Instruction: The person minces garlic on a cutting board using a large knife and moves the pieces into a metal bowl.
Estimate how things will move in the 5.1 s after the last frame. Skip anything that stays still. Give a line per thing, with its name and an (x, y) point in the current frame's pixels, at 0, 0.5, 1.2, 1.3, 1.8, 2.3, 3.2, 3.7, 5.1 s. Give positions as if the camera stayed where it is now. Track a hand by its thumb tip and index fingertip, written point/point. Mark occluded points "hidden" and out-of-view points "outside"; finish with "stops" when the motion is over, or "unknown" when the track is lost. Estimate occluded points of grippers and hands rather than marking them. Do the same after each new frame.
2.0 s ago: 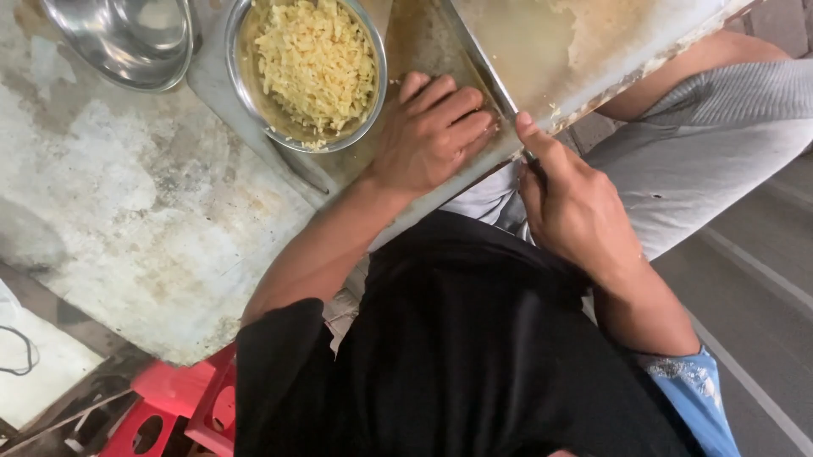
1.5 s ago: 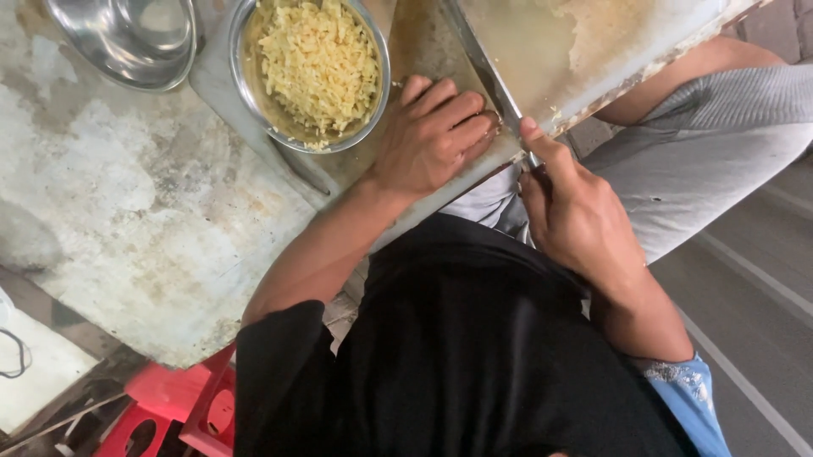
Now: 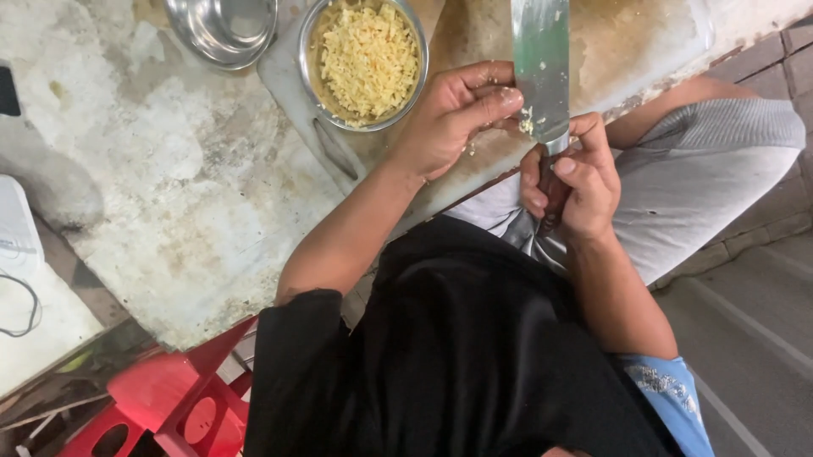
large kitchen knife: (544, 83) (578, 67) (582, 63) (596, 60) (598, 75) (632, 166) (523, 205) (515, 190) (521, 188)
minced garlic bits: (525, 123) (530, 95) (549, 101) (541, 100) (529, 102) (474, 143) (487, 140) (459, 111) (330, 71)
left hand: (520, 102)/(530, 85) (520, 82)/(544, 83) (556, 105)/(552, 85) (546, 102)/(544, 85) (535, 90)/(536, 74) (468, 144)/(476, 128) (487, 141)/(491, 119) (422, 121)/(453, 98) (322, 72)/(323, 40)
right hand: (560, 160)/(564, 139) (584, 140)/(595, 126) (579, 138)/(594, 124) (590, 133)/(610, 123) (588, 147)/(611, 137) (655, 242)/(656, 231) (560, 259)/(550, 241) (557, 243)/(557, 227) (559, 241)/(544, 224)

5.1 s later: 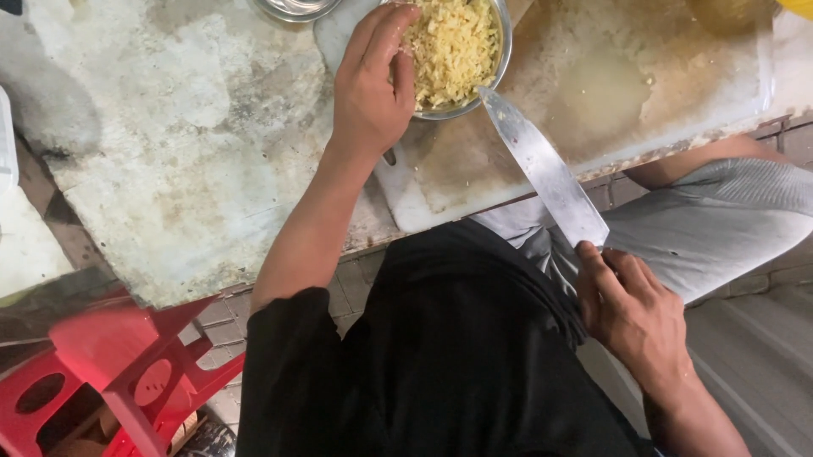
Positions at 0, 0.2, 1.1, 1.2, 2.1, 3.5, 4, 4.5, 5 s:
large kitchen knife: (565, 206) (600, 220) (521, 198) (534, 222) (605, 219) (586, 220) (655, 193) (644, 161) (612, 153)
peeled garlic clove: hidden hidden hidden hidden outside outside outside (597, 111) hidden
left hand: (398, 45)/(413, 11) (402, 46)/(414, 13) (396, 18)/outside (401, 14)/outside (591, 109)/(592, 82) (383, 49)/(402, 55) (558, 4)/(556, 4) (599, 113)/(585, 118) (691, 87)/(730, 57)
right hand: (592, 265)/(584, 246) (622, 283)/(614, 262) (566, 252)/(551, 233) (580, 275)/(565, 254) (651, 294)/(640, 269) (626, 282)/(612, 258) (667, 279)/(667, 249) (636, 258)/(659, 222) (611, 220)/(615, 190)

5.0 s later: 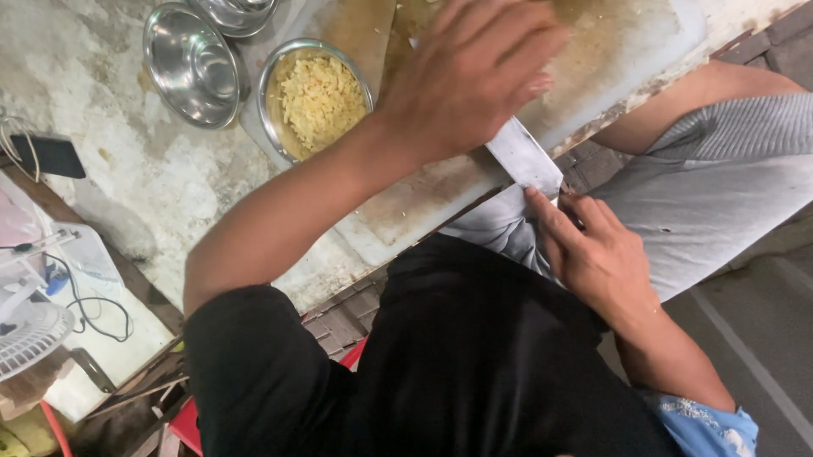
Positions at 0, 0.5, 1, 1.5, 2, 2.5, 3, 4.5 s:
large kitchen knife: (521, 152) (523, 158) (524, 151) (527, 155) (531, 172) (546, 204) (530, 140) (552, 176)
peeled garlic clove: hidden hidden hidden hidden (508, 125) (470, 109) (487, 116) (487, 120)
left hand: (550, 77)/(561, 42) (583, 111)/(627, 45) (584, 86)/(622, 33) (595, 100)/(594, 79) (501, 151)/(492, 133) (462, 119)/(464, 109) (475, 133)/(477, 129) (457, 138)/(446, 151)
right hand: (543, 221)/(530, 193) (560, 234)/(529, 184) (556, 218)/(529, 172) (541, 231)/(534, 191) (576, 251)/(567, 196) (589, 300)/(582, 251) (553, 224)/(552, 174) (584, 264)/(594, 209)

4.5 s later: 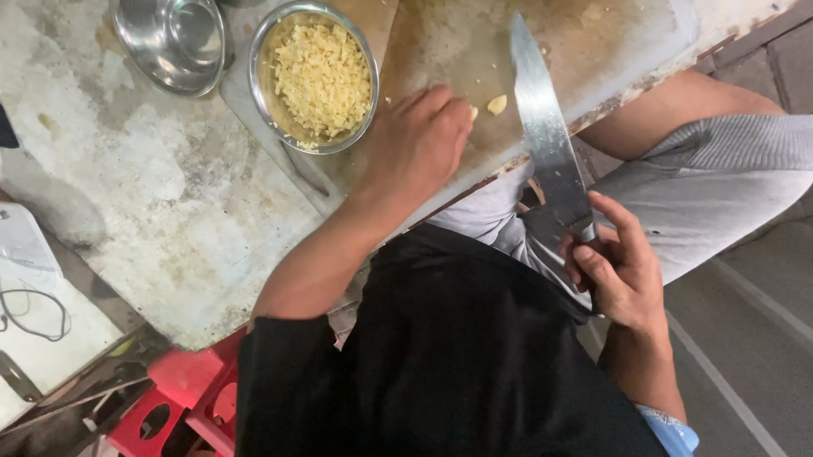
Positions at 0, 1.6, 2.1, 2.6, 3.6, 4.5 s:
large kitchen knife: (555, 165) (499, 169) (495, 159) (500, 168) (585, 137) (548, 141)
right hand: (584, 251)/(594, 198) (543, 203)/(534, 177) (535, 193)/(524, 167) (537, 214)/(533, 186) (608, 216)/(619, 176) (575, 219)/(577, 181)

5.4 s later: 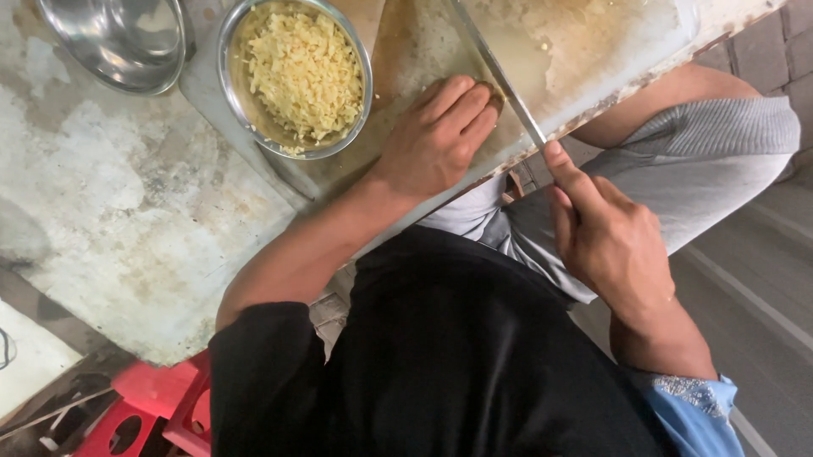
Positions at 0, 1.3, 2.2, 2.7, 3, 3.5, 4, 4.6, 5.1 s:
large kitchen knife: (525, 117) (511, 95) (500, 80) (501, 77) (500, 87) (503, 87) (497, 88) stops
peeled garlic clove: (495, 96) (496, 100) (497, 95) (500, 98) hidden hidden hidden hidden (512, 104)
left hand: (483, 108)/(485, 117) (485, 106)/(490, 107) (485, 110)/(491, 101) (483, 108)/(479, 114) (481, 109)/(486, 105) (481, 105)/(486, 104) (482, 110)/(478, 112) (483, 111)/(478, 110) (487, 114)/(473, 117)
right hand: (553, 197)/(554, 145) (536, 163)/(533, 114) (530, 151)/(526, 90) (530, 145)/(524, 90) (529, 158)/(522, 109) (533, 160)/(526, 113) (526, 166)/(522, 111) (517, 162)/(514, 107) (515, 168)/(515, 113)

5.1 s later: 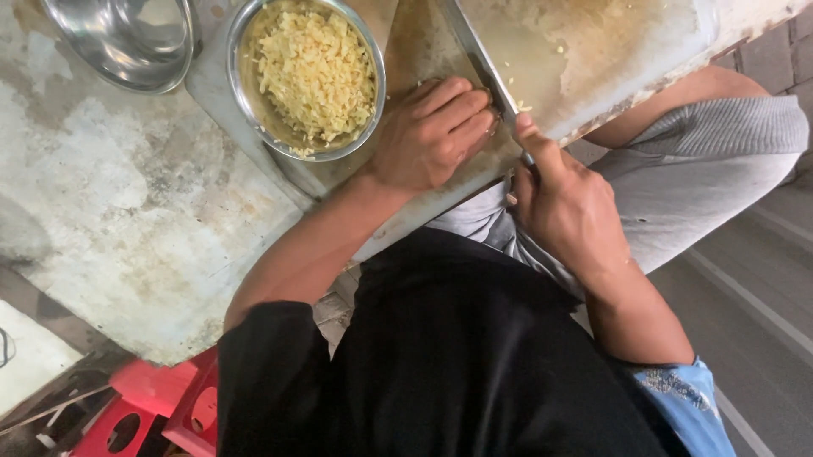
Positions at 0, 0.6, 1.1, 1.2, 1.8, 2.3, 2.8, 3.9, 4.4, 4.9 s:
large kitchen knife: (499, 91) (490, 92) (487, 90) (488, 92) (560, 108) (514, 110) (503, 106) (482, 87) (488, 98) (480, 84)
peeled garlic clove: (520, 108) (511, 101) (510, 101) (509, 104) (507, 109) (498, 118) (483, 119) hidden hidden (499, 108)
left hand: (495, 119)/(480, 121) (493, 117)/(476, 120) (490, 123)/(475, 122) (492, 124)/(472, 126) (482, 120)/(503, 97) (494, 125)/(500, 110) (484, 118)/(487, 119) (478, 123)/(474, 129) (480, 113)/(473, 126) (475, 129)/(460, 139)
right hand: (521, 172)/(522, 117) (507, 172)/(511, 115) (501, 168)/(507, 112) (509, 173)/(515, 120) (568, 194)/(586, 141) (530, 186)/(535, 133) (524, 182)/(525, 126) (500, 171)/(503, 118) (500, 182)/(507, 132) (496, 176)/(499, 124)

